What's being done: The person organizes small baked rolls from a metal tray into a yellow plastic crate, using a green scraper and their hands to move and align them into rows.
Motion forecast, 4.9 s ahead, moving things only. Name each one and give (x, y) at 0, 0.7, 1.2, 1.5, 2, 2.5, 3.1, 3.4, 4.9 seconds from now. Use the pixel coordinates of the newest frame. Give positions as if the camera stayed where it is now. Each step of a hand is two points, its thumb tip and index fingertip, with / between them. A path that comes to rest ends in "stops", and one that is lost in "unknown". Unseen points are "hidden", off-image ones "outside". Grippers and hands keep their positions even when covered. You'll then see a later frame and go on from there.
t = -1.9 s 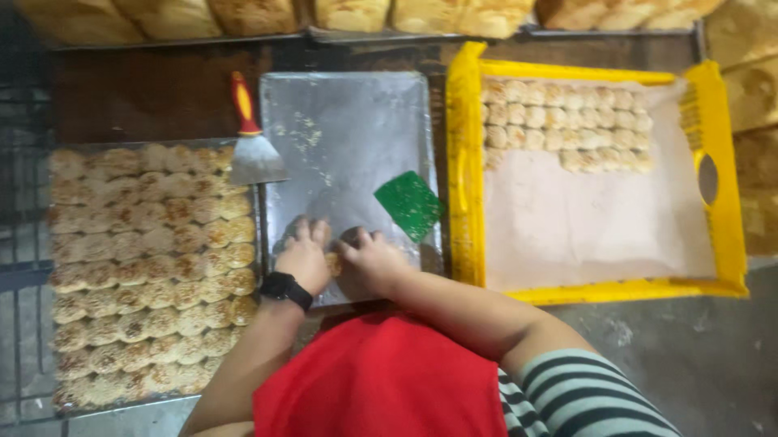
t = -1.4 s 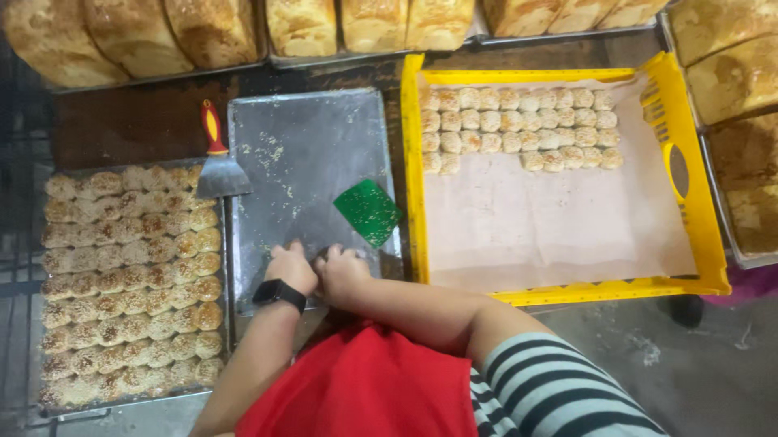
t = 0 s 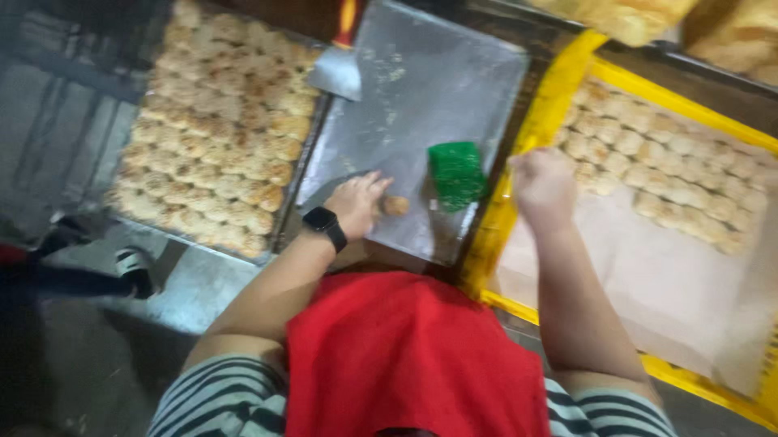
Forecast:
green plastic scraper: (456, 175) (456, 175) (456, 175) (456, 175) (456, 175) (456, 175) (456, 175) (456, 175) (487, 145)
single sesame roll: (395, 205) (382, 214) (376, 223) (373, 236) (392, 248) (446, 242) (503, 256) (582, 261) hidden
handful of sesame rolls: hidden (565, 165) (656, 189) (641, 186) (660, 193) (702, 206) (761, 226) (761, 226) hidden
left hand: (371, 205)/(385, 182) (383, 223)/(377, 201) (384, 231)/(367, 197) (382, 249)/(357, 211) (396, 266)/(389, 229) (450, 263)/(441, 217) (506, 281)/(494, 214) (580, 274)/(600, 245) (275, 256)/(246, 202)
right hand: (515, 161)/(514, 160) (546, 183)/(587, 151) (663, 206)/(666, 188) (559, 210)/(575, 172) (578, 216)/(609, 176) (623, 216)/(669, 187) (712, 227)/(774, 226) (595, 254)/(595, 225) (476, 179)/(516, 144)

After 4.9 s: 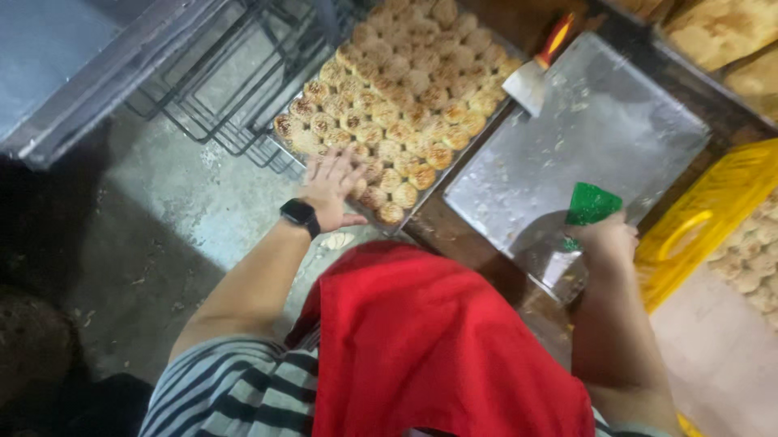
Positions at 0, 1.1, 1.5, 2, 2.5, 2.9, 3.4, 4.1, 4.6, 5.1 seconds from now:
green plastic scraper: (592, 209) (421, 214) (474, 228) (456, 248) (438, 232) (444, 235) (490, 268) (432, 240) (428, 226) (423, 211)
cluster of six sesame rolls: (396, 189) (386, 197) (405, 217) (405, 217) (405, 217) (405, 217) (405, 217) (405, 217) (394, 207) (399, 204)
left hand: (365, 223)/(362, 164) (362, 227)/(384, 166) (371, 236)/(399, 172) (388, 246)/(419, 205) (402, 251)/(442, 196) (401, 240)/(431, 201) (401, 244)/(438, 200) (360, 230)/(382, 167) (363, 230)/(391, 172) (367, 236)/(398, 172)
right hand: (564, 234)/(614, 218) (422, 226)/(429, 214) (481, 247)/(492, 236) (467, 262)/(472, 248) (451, 234)/(452, 214) (463, 237)/(463, 222) (501, 269)/(498, 268) (442, 254)/(449, 242) (405, 227)/(407, 210) (410, 222)/(414, 208)

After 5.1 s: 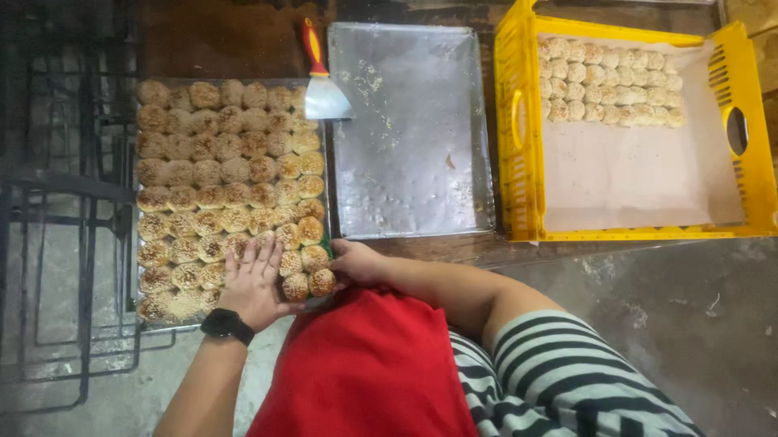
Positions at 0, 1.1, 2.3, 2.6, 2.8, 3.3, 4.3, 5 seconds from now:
green plastic scraper: (326, 246) (548, 186) (601, 160) (616, 158) (616, 158) (616, 158) (616, 158) (591, 146)
single sesame roll: hidden hidden (515, 122) (518, 121) (519, 117) (561, 79) stops
cluster of six sesame rolls: (303, 259) (555, 148) (541, 166) (541, 166) (541, 166) (540, 162) (537, 137) hidden
left hand: (302, 310)/(276, 238) (288, 287)/(197, 251) (407, 263)/(345, 232) (412, 269)/(353, 233) (382, 299)/(313, 280) (351, 311)/(280, 305) (374, 291)/(310, 270) (271, 310)/(194, 295)
right hand: (325, 263)/(317, 249) (585, 176)/(575, 144) (600, 160)/(594, 155) (525, 123)/(516, 122) (522, 112)/(519, 104) (530, 177)/(549, 127) (548, 166)/(558, 111) (587, 168)/(596, 160)

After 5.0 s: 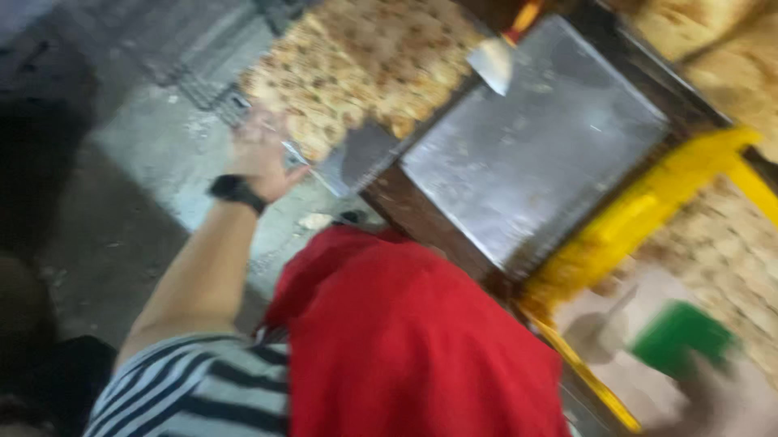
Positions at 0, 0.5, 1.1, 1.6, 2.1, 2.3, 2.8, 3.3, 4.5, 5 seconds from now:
green plastic scraper: (681, 340) (382, 185) (330, 137) (341, 149) (341, 174) (438, 222) (676, 345) (681, 349) (710, 317) (445, 200)
cluster of six sesame rolls: (306, 131) (306, 131) (321, 140) (331, 151) (383, 156) (484, 202) (650, 324) (635, 314) hidden hidden
left hand: (307, 172)/(280, 112) (287, 174)/(313, 109) (294, 172)/(320, 113) (301, 174)/(321, 104) (325, 137)/(314, 74) (325, 132)/(322, 75) (399, 188)/(387, 123) (402, 202)/(378, 139) (314, 166)/(309, 104) (313, 159)/(316, 98)
right hand: (655, 354)/(673, 358) (396, 203)/(404, 186) (325, 159)/(337, 145) (339, 166)/(343, 150) (386, 179)/(392, 151) (480, 233)/(489, 206) (662, 354)/(669, 334) (688, 369)/(687, 359) (632, 299)/(664, 299) (460, 216)/(470, 208)

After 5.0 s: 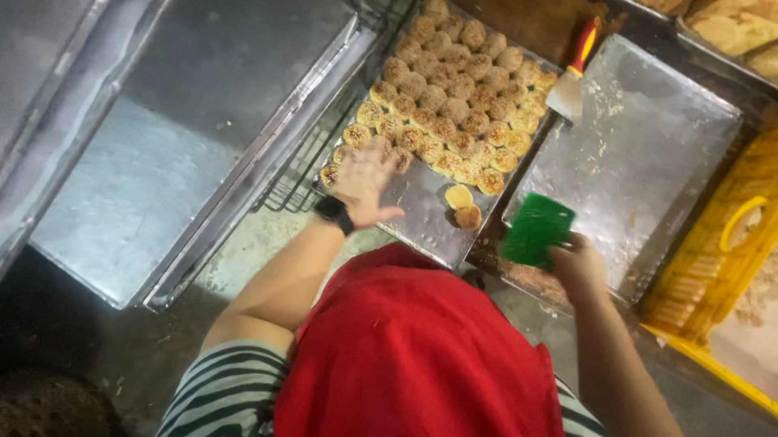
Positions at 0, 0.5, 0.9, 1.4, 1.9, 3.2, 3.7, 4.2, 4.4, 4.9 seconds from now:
green plastic scraper: (536, 231) (542, 204) (524, 178) (520, 180) (612, 221) outside outside outside outside outside
cluster of six sesame rolls: (495, 157) (495, 157) (498, 166) (501, 165) (644, 213) outside outside outside outside hidden
pair of joined rolls: (463, 206) (445, 190) (442, 210) stops
left hand: (401, 213)/(394, 148) (432, 221)/(445, 198) (467, 197)/(480, 134) (467, 188)/(486, 131) (464, 184)/(459, 126) (585, 290)/(549, 225) (631, 285)/(620, 216) (614, 282)/(602, 215) (599, 292)/(588, 225) (530, 282)/(487, 224)
right hand: (552, 244)/(557, 232) (551, 223)/(555, 211) (513, 191)/(518, 179) (507, 188)/(505, 177) (641, 245)/(631, 219) outside outside outside outside outside

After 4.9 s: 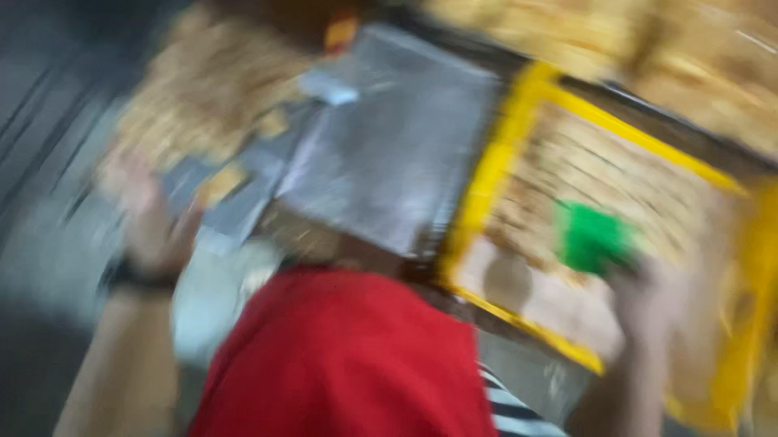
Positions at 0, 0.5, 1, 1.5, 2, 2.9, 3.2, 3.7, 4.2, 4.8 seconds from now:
green plastic scraper: (592, 238) (396, 209) (294, 181) (269, 142) (252, 125) (580, 266) (677, 310) (663, 307) (729, 330) (535, 205)
cluster of six sesame rolls: (238, 134) (238, 134) (238, 134) (228, 135) (216, 122) (541, 251) (644, 296) (624, 287) (632, 287) hidden
pair of joined rolls: (221, 186) (221, 186) (214, 180) (184, 198) stops
left hand: (200, 205)/(145, 157) (183, 192)/(148, 153) (217, 209)/(234, 191) (211, 169)/(213, 108) (207, 158)/(204, 98) (163, 168)/(139, 115) (275, 199)/(238, 125) (302, 229)/(271, 155) (296, 206)/(256, 136) (139, 161)/(122, 135)
right hand: (609, 270)/(620, 259) (414, 225)/(413, 211) (305, 188)/(315, 177) (257, 159)/(270, 150) (242, 141)/(244, 129) (546, 295)/(553, 271) (663, 326)/(668, 307) (680, 316)/(682, 312) (747, 356)/(750, 352) (543, 236)/(541, 228)

